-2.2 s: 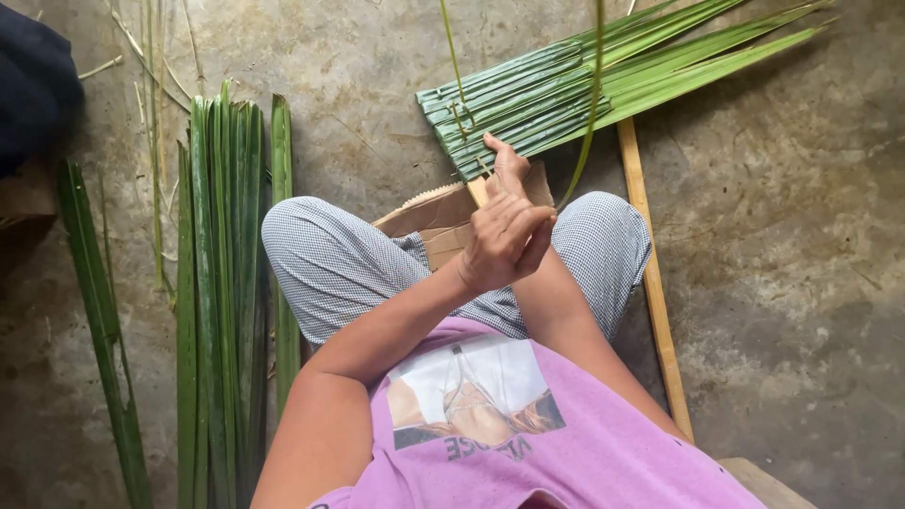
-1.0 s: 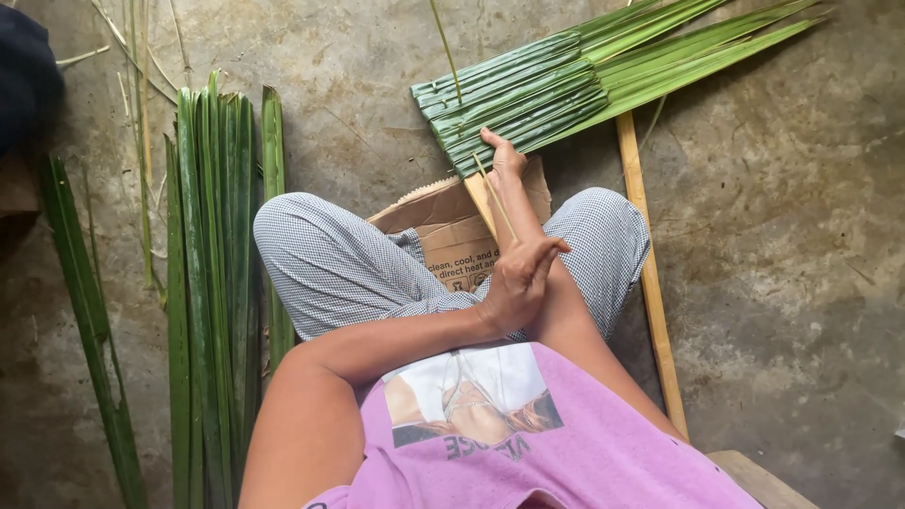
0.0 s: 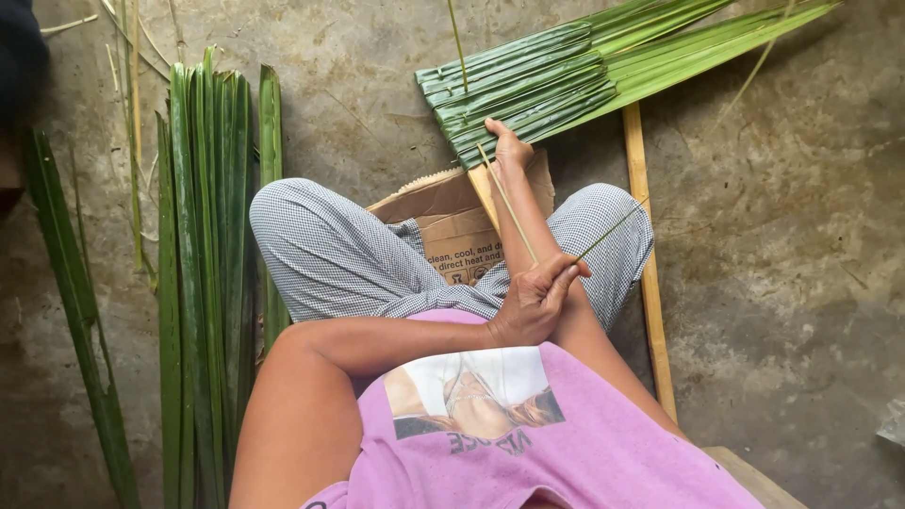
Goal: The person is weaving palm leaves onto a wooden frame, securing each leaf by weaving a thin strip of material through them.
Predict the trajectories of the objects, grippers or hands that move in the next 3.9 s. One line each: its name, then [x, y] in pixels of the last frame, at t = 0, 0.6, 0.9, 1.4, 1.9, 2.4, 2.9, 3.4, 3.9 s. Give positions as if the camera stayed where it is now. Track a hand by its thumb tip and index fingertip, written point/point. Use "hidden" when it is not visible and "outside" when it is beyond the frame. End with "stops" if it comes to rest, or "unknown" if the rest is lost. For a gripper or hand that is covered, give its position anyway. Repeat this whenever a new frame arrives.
palm leaf panel on a bamboo slat: [530, 88] [530, 88] [529, 74] [513, 19] [514, 57] stops
thin stitching strip: [583, 254] [560, 39] stops
long green palm leaf: [270, 163] [270, 163] [270, 163] [270, 163] [270, 163] [270, 163] [245, 199] [173, 357] [204, 386]
left hand: [576, 270]/[593, 271] [507, 232]/[519, 248] [515, 227]/[521, 239] [494, 179]/[501, 193] [376, 165]/[378, 167] [291, 178]/[282, 170] [243, 172]/[229, 156] [239, 135]/[242, 119] [287, 157]/[264, 144]
right hand: [490, 118]/[507, 129] [493, 112]/[511, 123] [495, 93]/[516, 103] [492, 55]/[482, 60] [521, 114]/[524, 115] [545, 151]/[541, 148] [554, 149]/[547, 146] [533, 163]/[520, 158] [538, 157]/[524, 149]

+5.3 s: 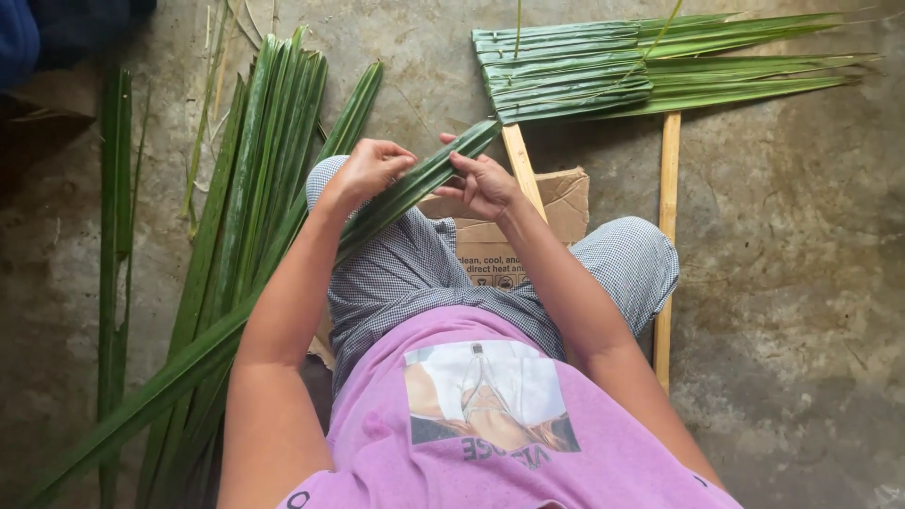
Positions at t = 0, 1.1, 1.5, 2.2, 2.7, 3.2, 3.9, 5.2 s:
long green palm leaf: [240, 322] [311, 208] [318, 221] [352, 191] [359, 182] [391, 155] [385, 158] [399, 156]
long green palm leaf: [304, 198] [206, 164] [264, 154] [333, 160] [345, 157] [382, 128] [377, 135] [382, 154]
left hand: [412, 164]/[415, 157] [348, 87]/[347, 68] [417, 143]/[423, 145] [503, 135]/[510, 121] [514, 143]/[522, 129] [515, 161]/[491, 113] [498, 169]/[504, 123] [510, 168]/[506, 126]
right hand: [452, 153]/[446, 137] [491, 160]/[482, 147] [490, 164]/[484, 157] [539, 146]/[532, 152] [559, 139]/[548, 150] [616, 140]/[608, 138] [619, 137]/[611, 136] [627, 130]/[622, 127]

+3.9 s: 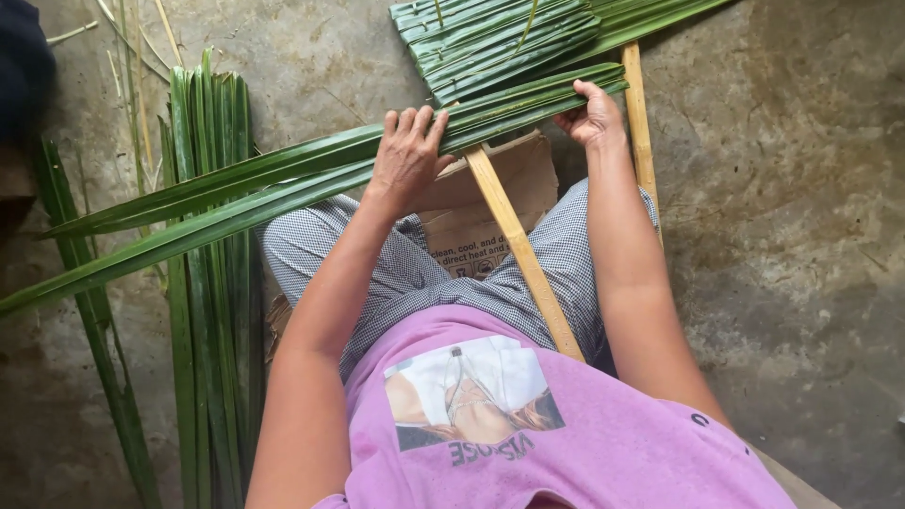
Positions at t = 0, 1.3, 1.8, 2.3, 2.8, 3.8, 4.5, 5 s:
long green palm leaf: [311, 189] [322, 185] [323, 181] [321, 181] [325, 185] [319, 187] [319, 191] [357, 172]
long green palm leaf: [311, 156] [323, 173] [325, 170] [320, 169] [327, 170] [320, 172] [319, 177] [357, 144]
left hand: [450, 156]/[441, 107] [466, 148]/[450, 105] [444, 151]/[444, 108] [444, 146]/[445, 106] [435, 150]/[443, 107] [437, 127]/[424, 122] [462, 107]/[440, 134] [474, 100]/[462, 113]
right hand: [579, 83]/[571, 82] [586, 73]/[580, 70] [522, 90]/[518, 100] [482, 102]/[481, 102] [475, 93]/[484, 105] [481, 91]/[491, 103] stops

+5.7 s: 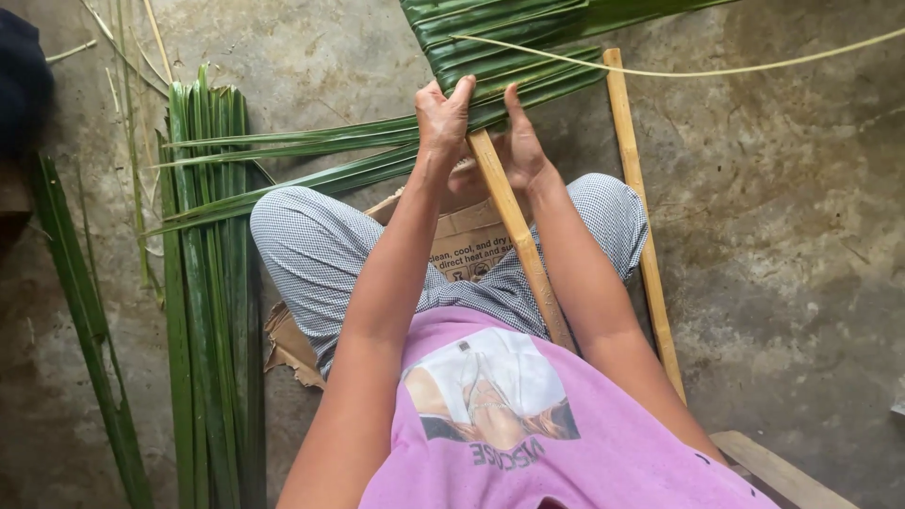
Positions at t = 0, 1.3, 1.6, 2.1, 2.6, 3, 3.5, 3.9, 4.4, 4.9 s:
palm leaf panel on a bamboo slat: [502, 25] [478, 34] stops
long green palm leaf: [368, 171] [574, 75] [580, 77] [590, 117] [594, 119] [591, 113] [590, 116] [592, 122] [593, 120] [591, 100]
long green palm leaf: [368, 136] [573, 60] [579, 63] [589, 106] [593, 107] [590, 101] [589, 104] [591, 111] [592, 108] [590, 89]
left hand: [468, 80]/[471, 88] [447, 102]/[451, 103] [446, 102]/[454, 103] [428, 115]/[435, 120] [449, 100]/[433, 115] [430, 100]/[438, 112] [427, 107]/[431, 116] [435, 107]/[434, 117] [430, 104]/[436, 116] [411, 125]/[443, 116]
right hand: [517, 85]/[456, 132] [535, 63]/[529, 73] [540, 71]/[541, 73] [543, 100]/[552, 113] [539, 97]/[545, 112] [538, 95]/[543, 110] [541, 103]/[544, 117] [541, 107]/[545, 126] [539, 100]/[541, 120] [543, 89]/[535, 103]

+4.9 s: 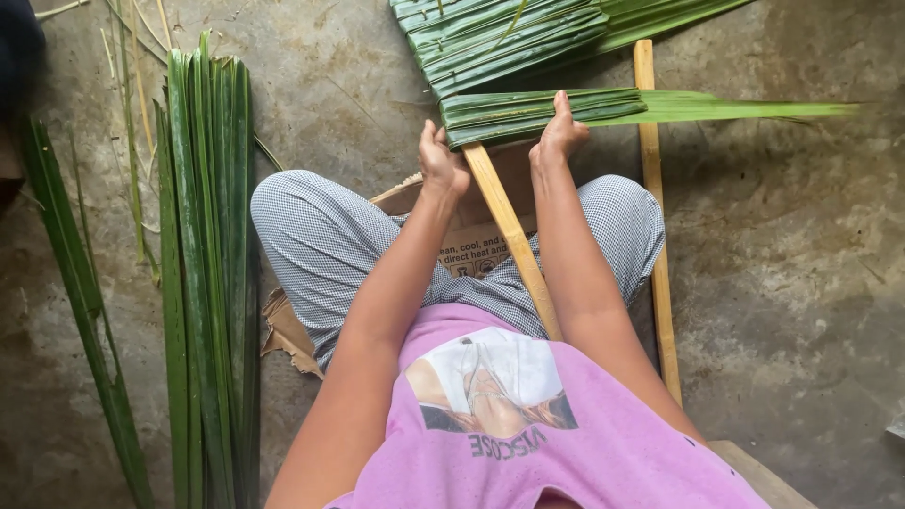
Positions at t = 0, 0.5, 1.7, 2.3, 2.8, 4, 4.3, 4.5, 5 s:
palm leaf panel on a bamboo slat: [506, 31] [513, 33] [512, 33] [509, 41] [518, 49] [519, 43] stops
thin stitching strip: [518, 17] [518, 17] [518, 17] [518, 17] [518, 17] [518, 17] [518, 17] outside outside
long green palm leaf: [615, 109] [618, 101] [620, 74] [617, 82] [605, 64] [589, 73] hidden hidden hidden
long green palm leaf: [615, 98] [618, 90] [620, 62] [618, 68] [603, 51] [587, 59] hidden hidden hidden
left hand: [425, 123]/[459, 115] [446, 148]/[490, 152] [444, 138]/[484, 143] [441, 95]/[446, 108] [442, 97]/[444, 104] [456, 87]/[450, 106] [418, 37]/[414, 23] [425, 12]/outside [431, 11]/[429, 12]
right hand: [565, 93]/[555, 107] [567, 85]/[558, 102] [562, 67]/[551, 83] [553, 74]/[549, 83] [548, 63]/[546, 63] [475, 83]/[487, 102] [482, 96]/[482, 99] [473, 98]/[474, 103] [477, 109]/[475, 110]

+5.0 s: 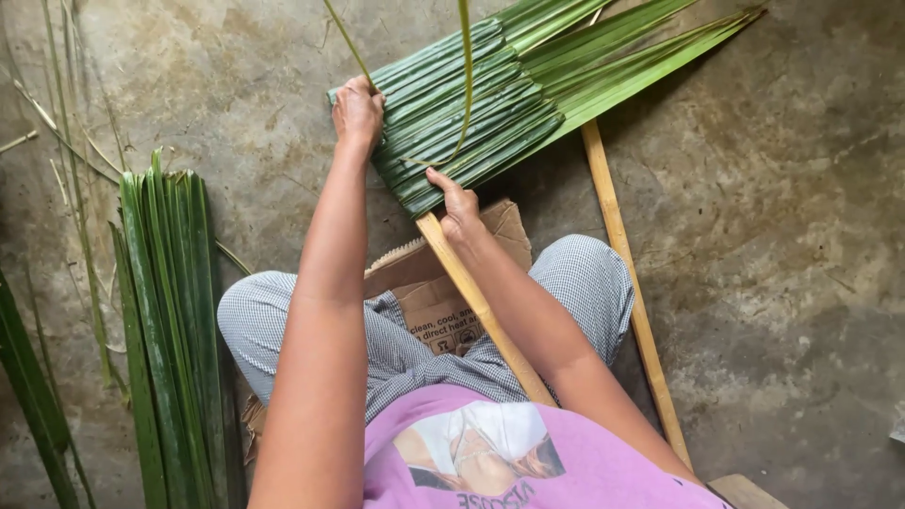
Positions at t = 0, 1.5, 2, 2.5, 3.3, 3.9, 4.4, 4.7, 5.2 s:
thin stitching strip: [467, 71] [510, 185] [550, 235] [524, 233] [599, 190] [599, 190] [594, 212] [583, 240] [602, 223]
left hand: [378, 97]/[376, 98] [399, 167]/[399, 160] [406, 165]/[408, 166] [406, 167]/[404, 168] [361, 155]/[363, 151] [407, 207]/[409, 204] [378, 221]/[382, 201] [402, 204]/[410, 195] [407, 211]/[409, 209]
right hand: [431, 175]/[430, 175] [426, 168]/[439, 174] [424, 168]/[427, 166] [425, 167]/[431, 170] [437, 148]/[438, 149] [433, 153]/[434, 155] stops

